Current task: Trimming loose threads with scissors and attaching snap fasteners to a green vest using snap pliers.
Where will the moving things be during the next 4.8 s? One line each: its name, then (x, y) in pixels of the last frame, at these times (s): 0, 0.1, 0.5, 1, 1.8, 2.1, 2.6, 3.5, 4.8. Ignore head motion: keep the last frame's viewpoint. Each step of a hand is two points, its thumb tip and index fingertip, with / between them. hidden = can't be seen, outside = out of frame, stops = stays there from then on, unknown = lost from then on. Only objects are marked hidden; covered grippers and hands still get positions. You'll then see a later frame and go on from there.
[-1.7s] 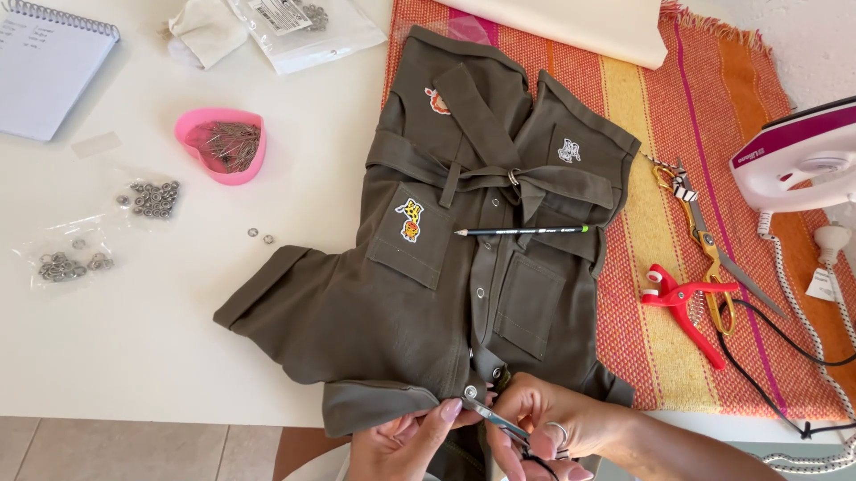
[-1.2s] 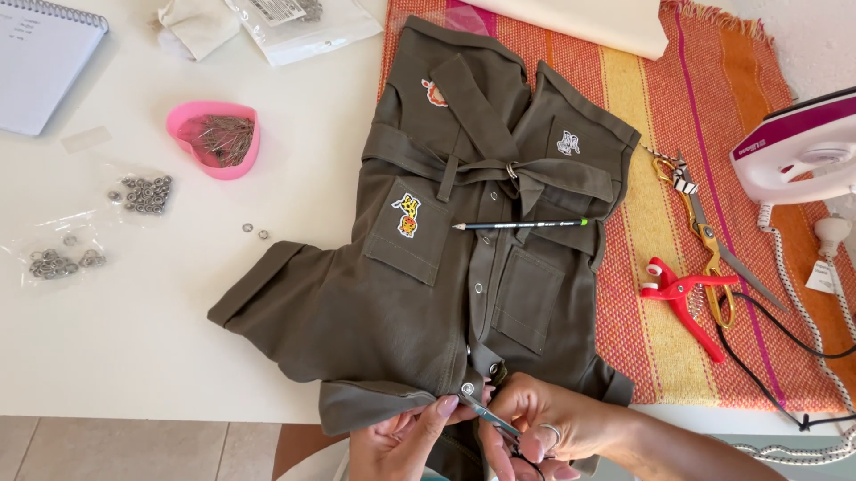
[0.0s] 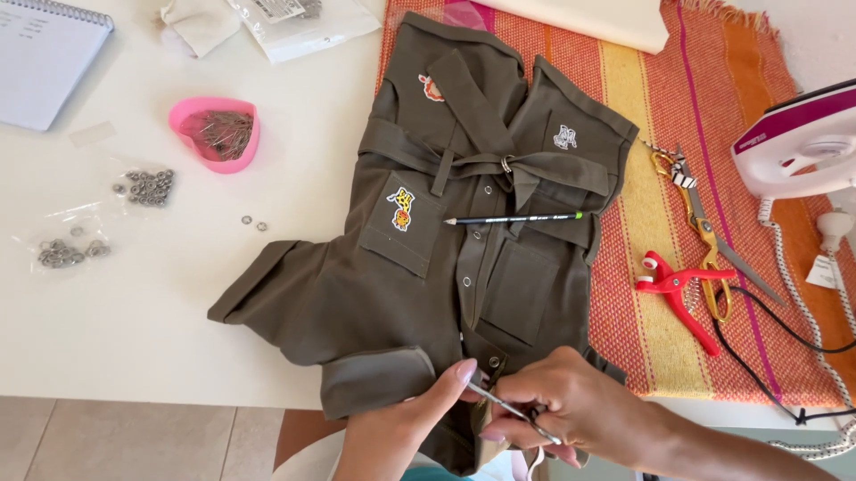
small silver scissors: (518, 413) (517, 411) (485, 388) (515, 432) (514, 403) (513, 399) (484, 375) (507, 406) (513, 398)
olive green vest with animal patches: (459, 243) (458, 243) (463, 242) (469, 245) (464, 242) (463, 241) (468, 247) (472, 244) (478, 246)
left hand: (463, 401)/(472, 363) (465, 382)/(469, 377) (461, 361)/(475, 381) (475, 368)/(480, 304) (463, 379)/(472, 364) (448, 377)/(457, 348) (465, 347)/(457, 389) (457, 346)/(479, 372) (455, 352)/(470, 365)
right hand: (481, 435)/(520, 441) (483, 433)/(531, 436) (490, 396)/(517, 405) (490, 431)/(508, 435) (488, 432)/(515, 449) (481, 416)/(523, 430) (530, 377)/(537, 417) (478, 449)/(505, 449) (482, 432)/(512, 432)

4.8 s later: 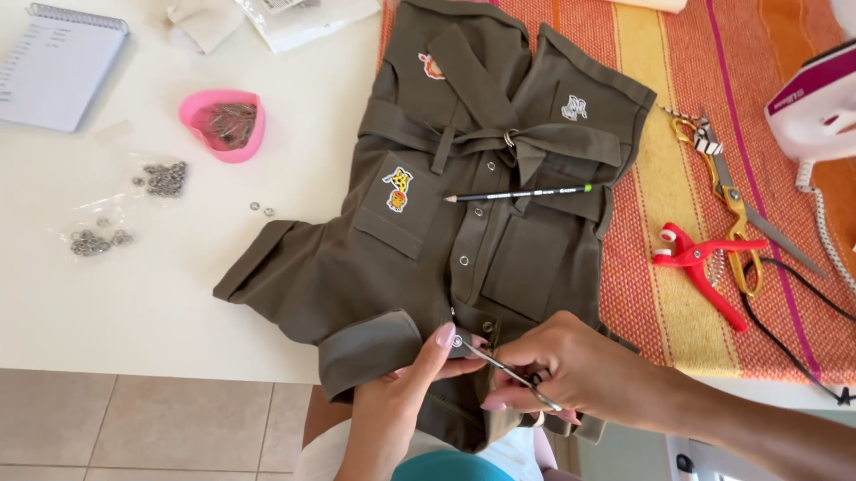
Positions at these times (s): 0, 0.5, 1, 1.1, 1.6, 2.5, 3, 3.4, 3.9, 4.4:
small silver scissors: (514, 375) (504, 378) (521, 396) (523, 393) (725, 120) (707, 113) (700, 111) stops
red snap pliers: (693, 257) (693, 257) (693, 257) (693, 257) (693, 257) (693, 257) (693, 257) (693, 257) (719, 271) (642, 400)
olive green vest with animal patches: (464, 222) (461, 220) (462, 220) (463, 220) (458, 223) (456, 219) (444, 225) (453, 219) stops
left hand: (452, 331)/(470, 344) (449, 335)/(479, 346) (452, 349)/(475, 348) (450, 349)/(472, 346) (430, 360)/(460, 357) (428, 360)/(439, 363) (416, 376)/(440, 366) (426, 352)/(436, 354) (410, 395)/(406, 401) (407, 357)/(409, 359)
right hand: (482, 409)/(513, 409) (483, 427)/(504, 425) (494, 438)/(500, 432) (496, 439)/(503, 429) (681, 166)/(778, 23) (669, 107)/(699, 80) (704, 193)/(734, 164) (719, 241)/(747, 201) (736, 259)/(735, 216) (655, 382)/(616, 364)

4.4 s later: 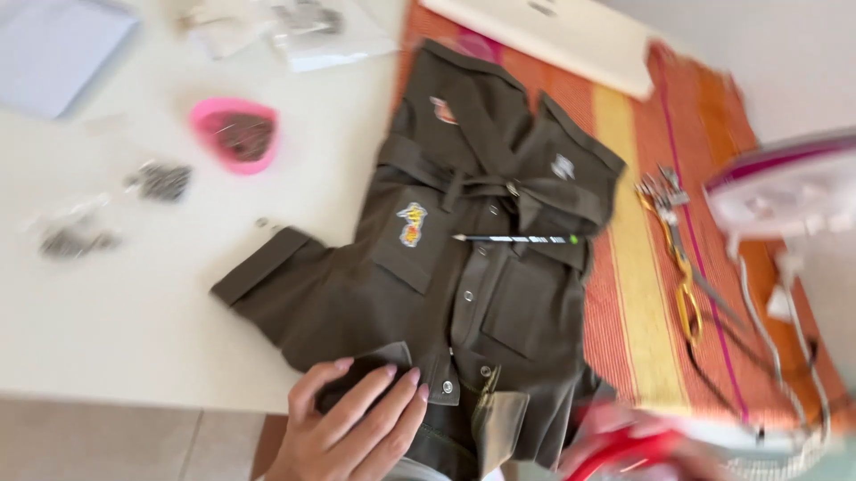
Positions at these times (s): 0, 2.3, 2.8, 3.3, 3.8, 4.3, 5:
red snap pliers: (622, 444) (483, 426) (473, 419) (468, 438) (497, 429) (684, 325) (659, 307)
olive green vest with animal patches: (468, 259) hidden hidden (457, 277) (464, 262) (467, 267) (460, 272)
right hand: (632, 427)/(595, 408) (470, 461)/(497, 466) (456, 454)/(477, 457) (453, 475)/(455, 470) outside/(478, 480) (650, 341)/(685, 324) (447, 428)/(485, 394)

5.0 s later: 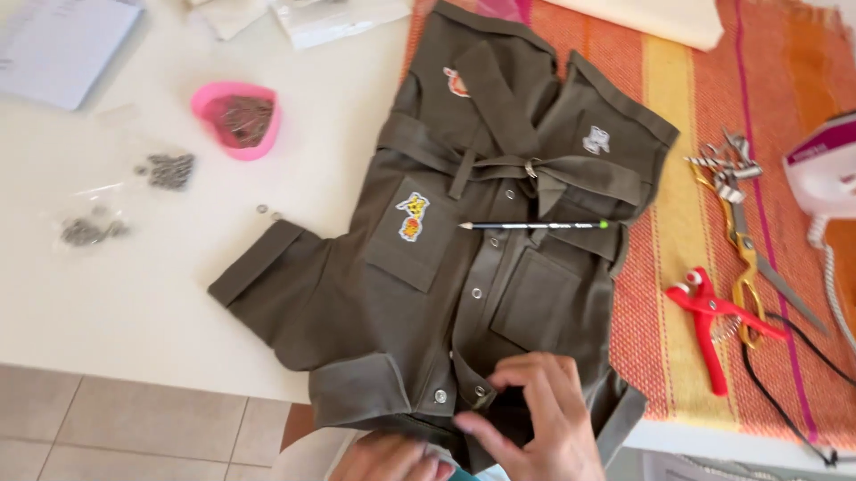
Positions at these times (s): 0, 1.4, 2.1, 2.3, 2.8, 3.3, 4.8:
olive green vest with animal patches: (479, 254) (491, 233) (518, 208) stops
black pencil with green end: (534, 226) (534, 226) (534, 226) (573, 232) (518, 14) (505, 59) (505, 59)
left hand: (447, 456)/(418, 474) (362, 378)/(327, 326) (417, 294)/(379, 264) (399, 304)/(391, 303) (403, 246)/(401, 271) (393, 259)/(372, 269) (399, 265)/(393, 278)
right hand: (456, 417)/(497, 384) (570, 51)/(585, 42) (609, 206)/(621, 182) (570, 246)/(581, 233) (466, 35)/(457, 12) (465, 217)/(451, 218) (416, 258)/(418, 254)

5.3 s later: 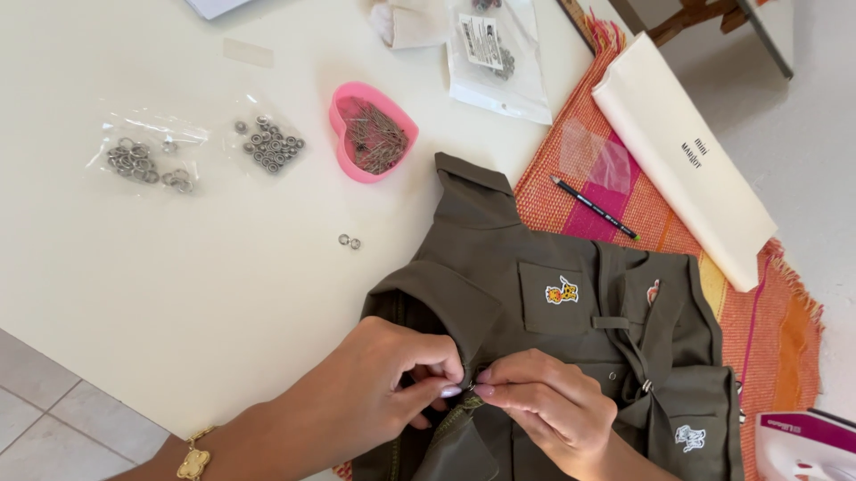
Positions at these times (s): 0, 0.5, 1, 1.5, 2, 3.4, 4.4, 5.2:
left hand: (451, 383)/(439, 398) (456, 380)/(450, 395) (493, 404)/(449, 394) (478, 381)/(453, 396) (460, 373)/(436, 396) (467, 359)/(465, 358) (463, 364)/(440, 371) (478, 374)/(445, 370)
right hand: (489, 395)/(487, 394) (491, 385)/(482, 391) (484, 381)/(491, 371) (530, 435)/(519, 428) outside/(511, 463) (495, 398)/(509, 388) (494, 374)/(486, 389) (496, 421)/(496, 410)

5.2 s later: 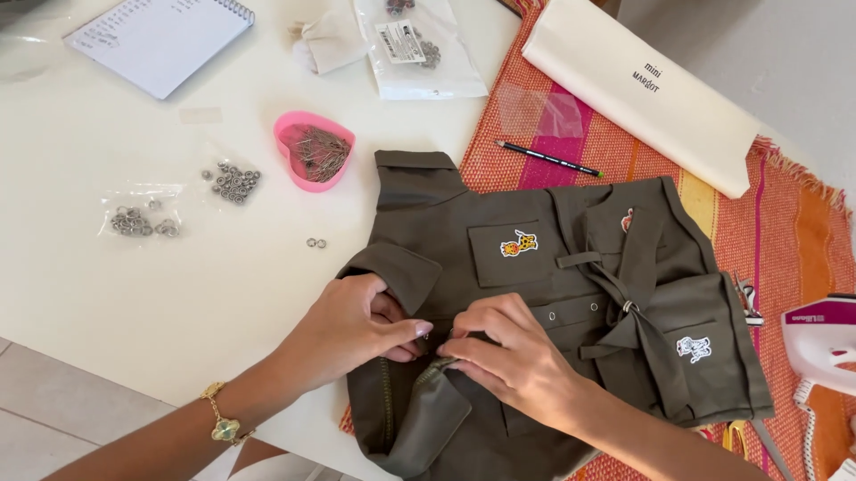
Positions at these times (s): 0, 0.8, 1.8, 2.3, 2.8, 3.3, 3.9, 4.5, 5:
olive green vest with animal patches: (542, 310) (550, 313) (561, 303) (559, 302) (557, 302) (558, 302) (567, 304) (564, 317) (571, 311)
left hand: (429, 325)/(401, 328) (431, 348)/(398, 337) (467, 376)/(471, 375) (455, 359)/(462, 377) (454, 361)/(458, 382) (456, 361)/(461, 384) (444, 333)/(436, 364) (435, 333)/(435, 364) (448, 340)/(448, 353)
right hand: (448, 360)/(444, 349) (466, 373)/(467, 354) (502, 371)/(503, 354) (504, 371)/(502, 355) (496, 368)/(495, 353) (500, 363)/(496, 352) (538, 366)/(524, 354) (511, 400)/(499, 384) (484, 370)/(487, 360)

